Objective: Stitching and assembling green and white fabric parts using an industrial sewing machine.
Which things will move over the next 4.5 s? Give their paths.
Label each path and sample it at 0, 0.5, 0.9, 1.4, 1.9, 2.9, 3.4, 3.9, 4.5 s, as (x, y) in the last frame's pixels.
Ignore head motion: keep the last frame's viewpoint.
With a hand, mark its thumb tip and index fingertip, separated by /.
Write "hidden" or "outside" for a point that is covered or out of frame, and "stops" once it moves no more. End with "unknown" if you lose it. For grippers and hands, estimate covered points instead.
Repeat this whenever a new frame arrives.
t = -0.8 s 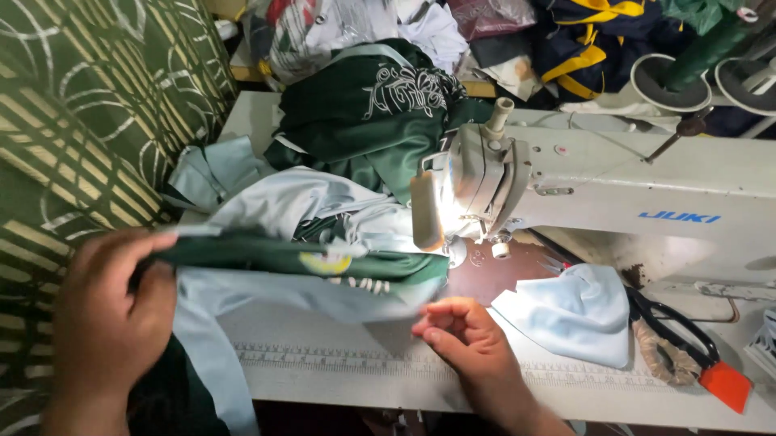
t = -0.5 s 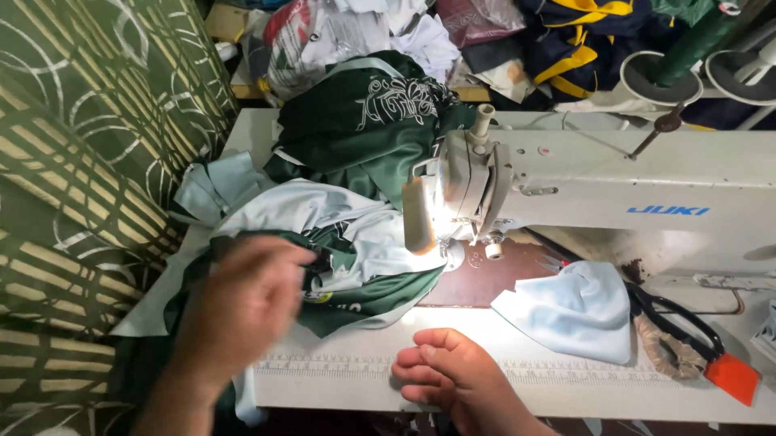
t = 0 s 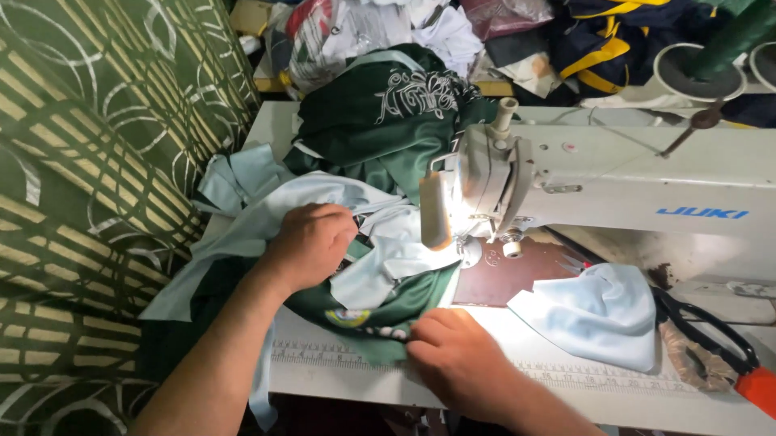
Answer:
green and white fabric garment: (318, 266) (320, 275) (330, 277) (331, 271) (330, 270) (339, 260) (347, 250) (337, 260) (342, 254)
left hand: (341, 226)/(336, 242) (353, 302)/(365, 307) (393, 336)/(411, 327) (386, 321)/(398, 317) (393, 321)/(398, 310) (322, 239)/(323, 244) (356, 297)/(354, 306) (432, 295)/(424, 304) (442, 291)/(433, 296)
right hand: (410, 354)/(423, 359) (391, 384)/(402, 384) (409, 354)/(417, 356) (409, 320)/(404, 292) (406, 324)/(401, 297) (400, 307)/(406, 288) (441, 291)/(433, 284) (455, 330)/(454, 340) (461, 333)/(454, 331)

